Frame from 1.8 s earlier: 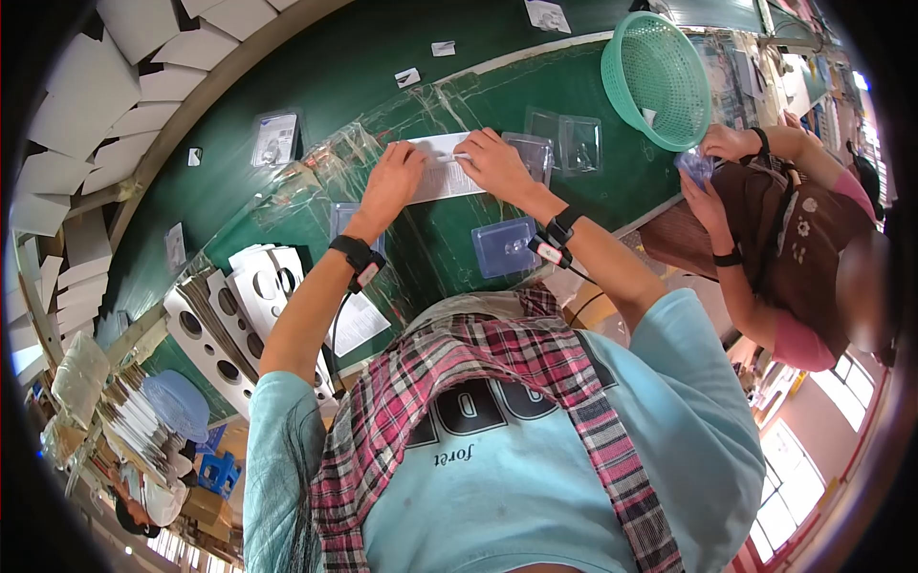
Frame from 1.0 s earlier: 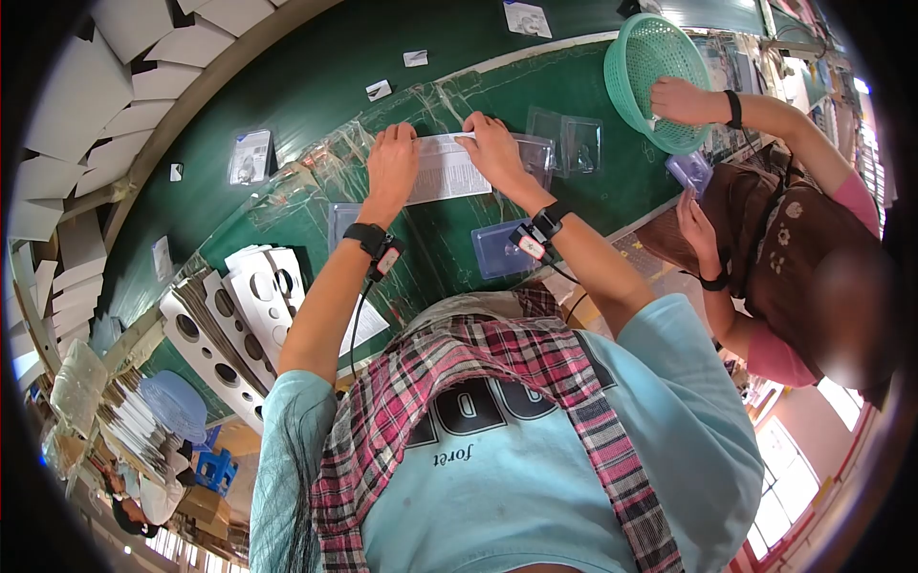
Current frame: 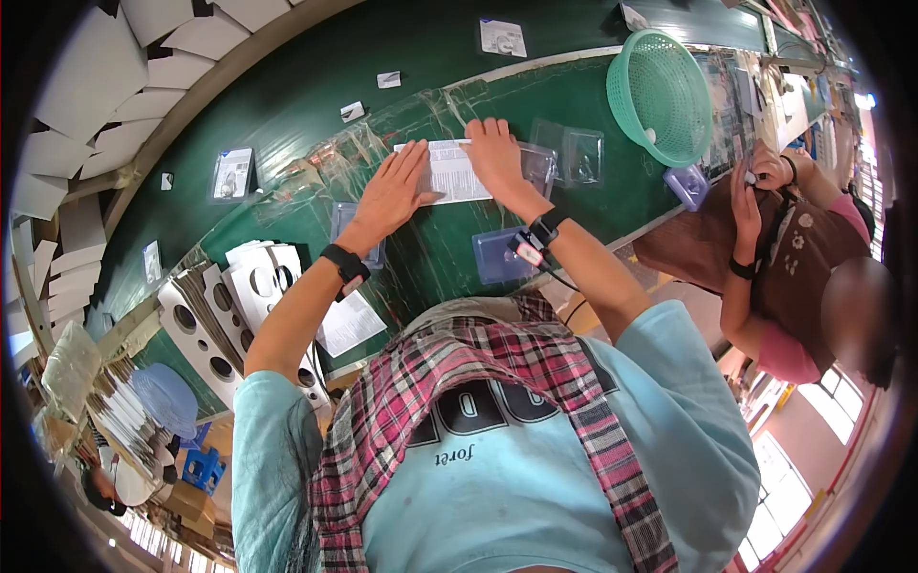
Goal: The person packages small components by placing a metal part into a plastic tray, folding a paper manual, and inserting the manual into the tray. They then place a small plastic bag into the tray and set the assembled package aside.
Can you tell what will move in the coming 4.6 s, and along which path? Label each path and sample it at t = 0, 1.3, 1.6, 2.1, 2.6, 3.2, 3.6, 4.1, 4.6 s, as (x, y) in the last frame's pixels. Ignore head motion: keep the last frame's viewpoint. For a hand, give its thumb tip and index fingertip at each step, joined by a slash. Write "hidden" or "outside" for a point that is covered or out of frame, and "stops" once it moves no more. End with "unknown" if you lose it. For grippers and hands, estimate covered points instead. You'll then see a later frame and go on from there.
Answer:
white printed paper manual: (445, 150) (441, 144) (433, 147) (435, 239) (420, 225) (431, 210) (447, 210) (426, 205) (425, 222)
clear plastic tray: (582, 158) (582, 158) (582, 158) (582, 158) (582, 158) (582, 158) (582, 158) (582, 156) (580, 135)
left hand: (430, 195)/(425, 148) (404, 161)/(402, 156) (407, 171)/(408, 176) (400, 193)/(420, 198) (407, 196)/(416, 205) (406, 206)/(422, 203) (427, 201)/(429, 216) (415, 196)/(421, 192) (416, 213)/(422, 212)
right hand: (465, 151)/(472, 134) (501, 130)/(497, 124) (451, 159)/(444, 174) (449, 239)/(428, 231) (437, 259)/(421, 257) (438, 220)/(444, 199) (473, 226)/(464, 212) (586, 171)/(598, 161) (582, 159)/(590, 146)

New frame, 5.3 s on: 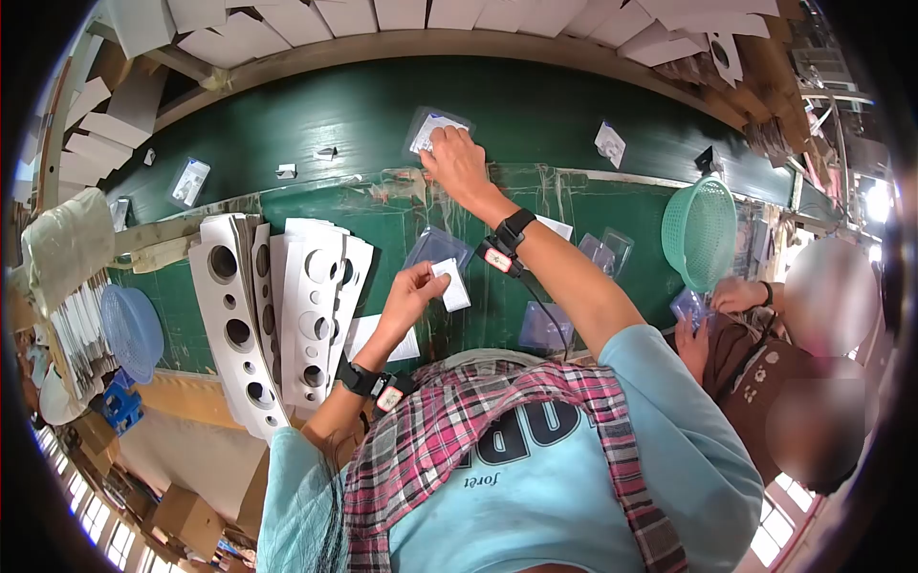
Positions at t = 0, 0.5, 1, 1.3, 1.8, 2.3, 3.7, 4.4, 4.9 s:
white printed paper manual: (450, 285) (466, 276) (459, 285) (491, 294) (484, 293) (469, 281) (538, 296) (547, 296) (546, 304)
clear plastic tray: (438, 133) (450, 143) (368, 292) stops
clear plastic tray: (617, 248) (617, 248) (617, 248) (617, 248) (627, 230) (564, 143) (454, 207) stops
left hand: (447, 277)/(445, 285) (462, 270)/(457, 277) (455, 274)/(453, 279) (492, 281)/(490, 287) (481, 283)/(475, 290) (464, 272)/(458, 282) (540, 286)/(531, 294) (548, 288)/(537, 294) (547, 290)/(535, 301)
right hand: (424, 152)/(438, 144) (413, 161)/(427, 148) (598, 232)/(604, 230) (602, 283)/(614, 275) (607, 250)/(618, 242) (539, 149)/(550, 147) (582, 292)/(585, 279) (535, 322)/(530, 315) (544, 340)/(549, 331)

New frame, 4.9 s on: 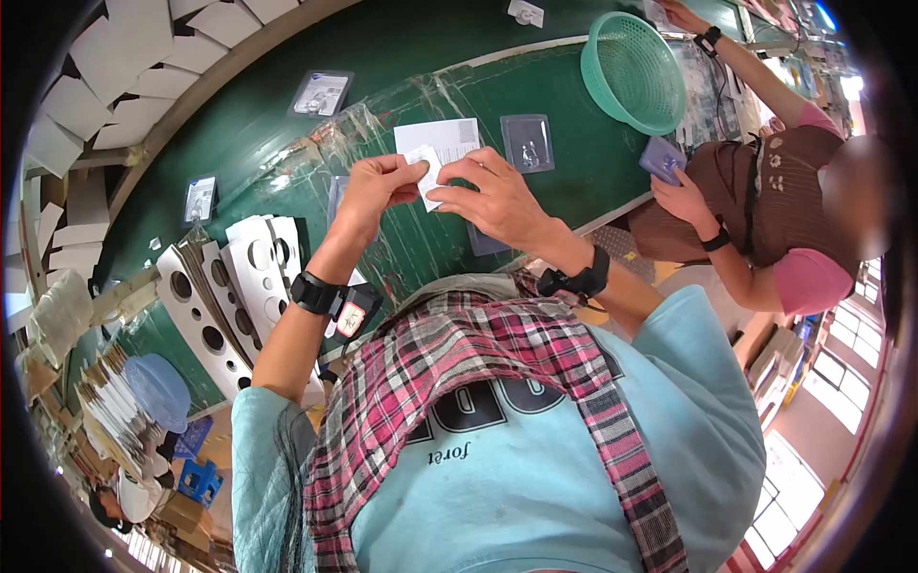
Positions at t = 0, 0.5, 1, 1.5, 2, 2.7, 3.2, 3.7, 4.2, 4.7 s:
white printed paper manual: (426, 175) (427, 170) (428, 170) (440, 155) (436, 160) (434, 170) (442, 161) (337, 125) (279, 125) (210, 132)
stack of clear plastic trays: (528, 143) (528, 143) (528, 143) (528, 143) (528, 143) (528, 143) (528, 143) (529, 125) (535, 130) (416, 143)
left hand: (423, 162)/(418, 180) (423, 171)/(422, 188) (424, 164)/(426, 180) (427, 163)/(431, 166) (426, 170)/(424, 165) (422, 171)/(432, 167) (434, 162)/(431, 171) (328, 120)/(335, 117) (288, 93)/(270, 78) (390, 117)/(435, 114)
right hand: (446, 214)/(438, 198) (441, 208)/(436, 200) (435, 179)/(431, 159) (440, 163)/(447, 164) (440, 166)/(441, 160) (440, 159)/(438, 166) (445, 157)/(447, 162) (506, 144)/(517, 131) (531, 150)/(543, 144) (440, 161)/(447, 135)

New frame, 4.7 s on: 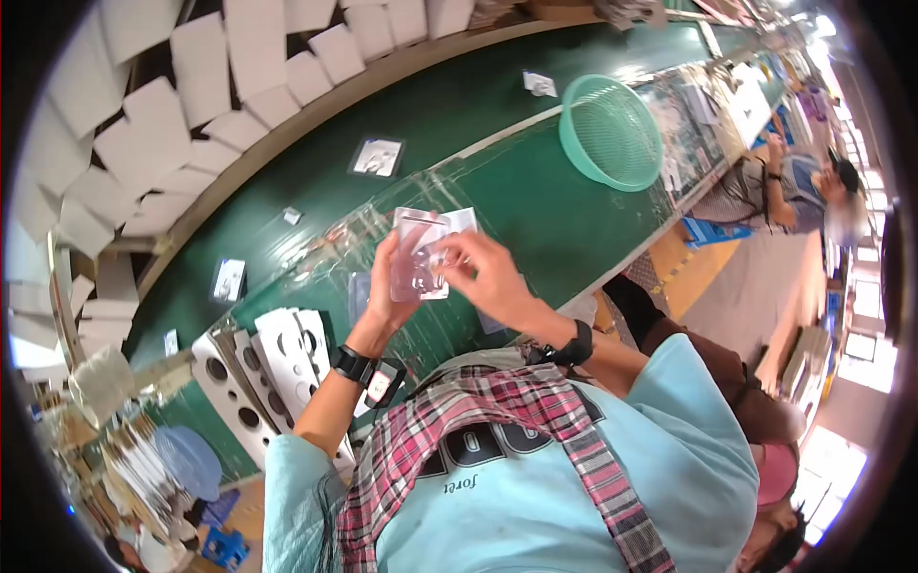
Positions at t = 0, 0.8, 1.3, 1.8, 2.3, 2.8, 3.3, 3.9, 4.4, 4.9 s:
white printed paper manual: (456, 223) (456, 223) (456, 223) (456, 223) (456, 223) (456, 223) (456, 223) (456, 223) (456, 223) (443, 238)
stack of clear plastic trays: (419, 255) (384, 265) (354, 267) (351, 264) (355, 256) (408, 242) (419, 291) (420, 277) (501, 253) (560, 254)
clear plastic tray: hidden hidden (311, 179) (308, 189) (284, 240) stops
clear plastic tray: hidden hidden hidden hidden hidden hidden (462, 108) (445, 119) (438, 144) (438, 144)
left hand: (394, 233)/(434, 221) (341, 248)/(380, 233) (312, 256)/(344, 238) (303, 249)/(345, 226) (312, 240)/(353, 223) (369, 216)/(411, 209) (400, 237)/(441, 239) (390, 225)/(435, 227) (435, 252)/(461, 258) (417, 280)/(411, 266)
right hand: (442, 268)/(445, 244) (385, 242)/(375, 226) (347, 155)/(346, 153) (333, 172)/(333, 167) (345, 227)/(338, 215) (416, 194)/(416, 191) (468, 92)/(466, 90) (449, 104)/(450, 96) (518, 231)/(511, 232) (569, 234)/(566, 224)

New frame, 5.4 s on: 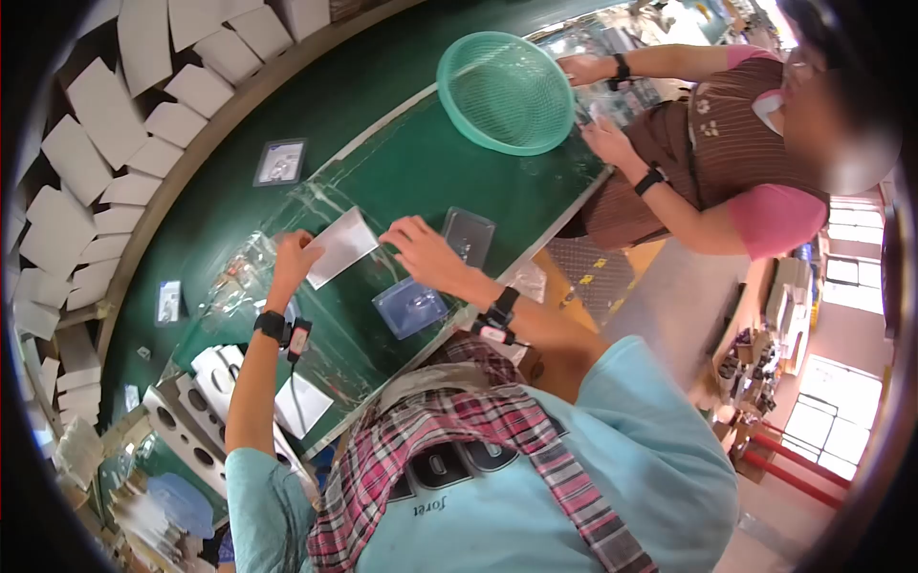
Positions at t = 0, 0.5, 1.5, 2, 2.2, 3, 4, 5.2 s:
white printed paper manual: (340, 246) (339, 241) (347, 210) (347, 212) (346, 213) (339, 215) (347, 207) (340, 208)
left hand: (321, 256)/(315, 244) (324, 230)/(332, 235) (325, 227)/(321, 223) (323, 225)/(311, 208) (323, 226)/(310, 202) (333, 251)/(328, 226) (321, 209)/(317, 205) (329, 253)/(315, 213)
right hand: (404, 253)/(390, 234) (366, 227)/(367, 221) (378, 215)/(387, 212) (376, 216)/(388, 214) (376, 216)/(388, 214) (360, 228)/(348, 207) (362, 204)/(366, 199) (363, 202)/(366, 188)

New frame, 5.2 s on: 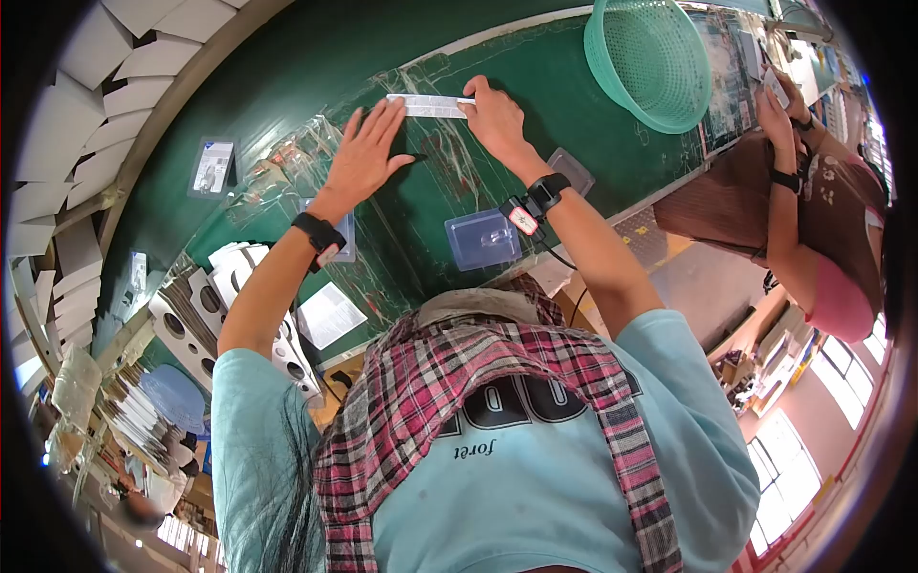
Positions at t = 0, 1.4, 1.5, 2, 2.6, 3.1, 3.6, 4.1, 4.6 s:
white printed paper manual: (430, 106) (412, 231) (417, 235) (453, 254) (417, 280) (411, 259) (401, 249) (334, 232) (386, 229)
left hand: (409, 158)/(403, 107) (389, 232)/(386, 224) (375, 250)/(372, 241) (393, 245)/(410, 224) (405, 261)/(415, 262) (395, 261)/(412, 243) (391, 252)/(407, 249) (316, 236)/(336, 223) (362, 235)/(378, 243)
right hand: (463, 107)/(471, 92) (436, 221)/(446, 208) (473, 216)/(480, 202) (454, 267)/(437, 246) (434, 323)/(422, 315) (423, 281)/(427, 246) (417, 274)/(421, 228) (434, 249)/(434, 205) (391, 265)/(393, 266)

